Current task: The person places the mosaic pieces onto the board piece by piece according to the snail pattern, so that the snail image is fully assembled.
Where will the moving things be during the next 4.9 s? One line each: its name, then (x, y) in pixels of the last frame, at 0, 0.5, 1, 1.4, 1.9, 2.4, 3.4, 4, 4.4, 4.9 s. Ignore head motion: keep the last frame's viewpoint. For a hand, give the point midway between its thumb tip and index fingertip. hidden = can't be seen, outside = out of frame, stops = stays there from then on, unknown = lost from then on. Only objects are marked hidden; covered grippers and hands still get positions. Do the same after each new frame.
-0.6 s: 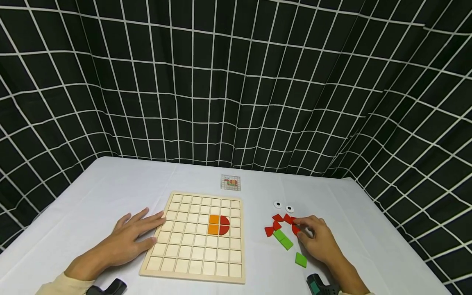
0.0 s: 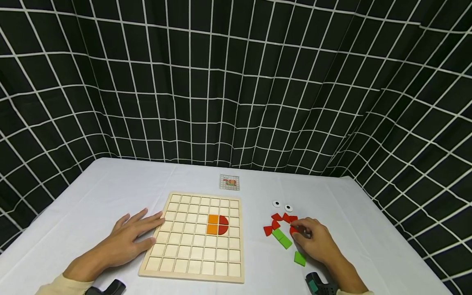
red quarter-circle tile: (293, 230) (292, 231) (291, 228) (289, 219) (270, 209) (247, 206) (204, 205) (202, 214) (202, 218) (202, 219)
right hand: (297, 230) (297, 231) (298, 230) (295, 221) (276, 212) (253, 209) (209, 207) (206, 216) stops

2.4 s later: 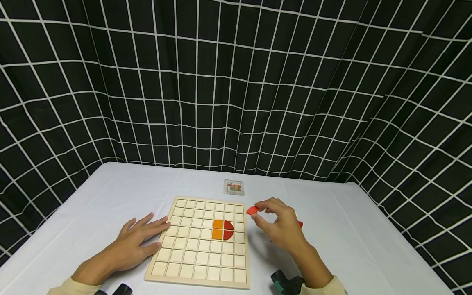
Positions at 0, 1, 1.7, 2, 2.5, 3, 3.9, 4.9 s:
red quarter-circle tile: (252, 211) (209, 209) (207, 218) (207, 222) stops
right hand: (258, 213) (215, 211) (212, 220) (212, 222) (212, 222) (213, 222) (226, 203) (297, 200)

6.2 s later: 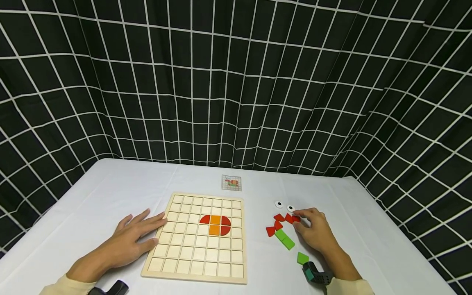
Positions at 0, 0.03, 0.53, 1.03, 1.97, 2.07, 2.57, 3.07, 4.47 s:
red quarter-circle tile: (296, 220) (296, 220) (297, 221) (295, 221) (298, 216) (297, 215) (286, 209) (261, 208) (206, 219)
right hand: (299, 218) (299, 218) (299, 222) (299, 222) (302, 217) (301, 215) (290, 210) (264, 211) (209, 221)

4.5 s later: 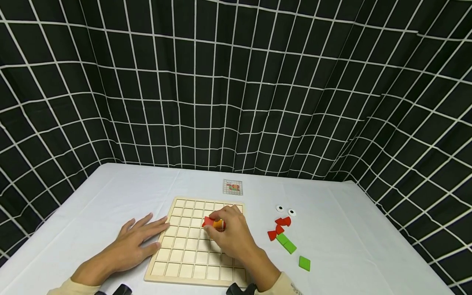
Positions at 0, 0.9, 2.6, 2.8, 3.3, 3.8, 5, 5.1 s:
red quarter-circle tile: (209, 222) (207, 230) stops
right hand: (211, 224) (209, 232) (218, 223) (231, 218) (265, 217) (289, 225) (293, 245) (293, 244)

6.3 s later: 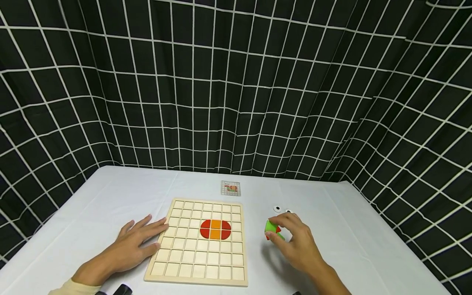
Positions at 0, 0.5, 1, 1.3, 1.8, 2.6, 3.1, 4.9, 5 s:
green square tile: (271, 227) (250, 225) (226, 227) (220, 232) (215, 239) (214, 244) stops
right hand: (272, 229) (250, 227) (227, 229) (221, 233) (215, 242) (215, 245) (214, 246) (282, 225) (280, 227)

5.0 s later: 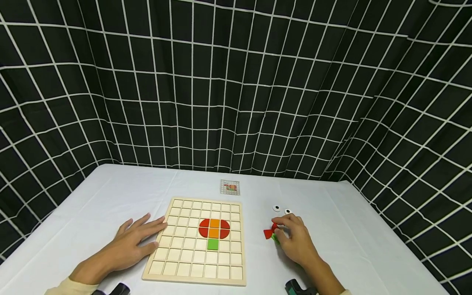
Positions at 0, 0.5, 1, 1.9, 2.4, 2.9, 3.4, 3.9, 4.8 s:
red quarter-circle tile: (268, 234) (268, 233) (267, 234) (265, 236) (265, 236) (259, 232) (243, 235) (228, 237) (224, 243)
right hand: (279, 226) (272, 234) (270, 236) (267, 239) (267, 239) (259, 234) (243, 237) (227, 238) (223, 246)

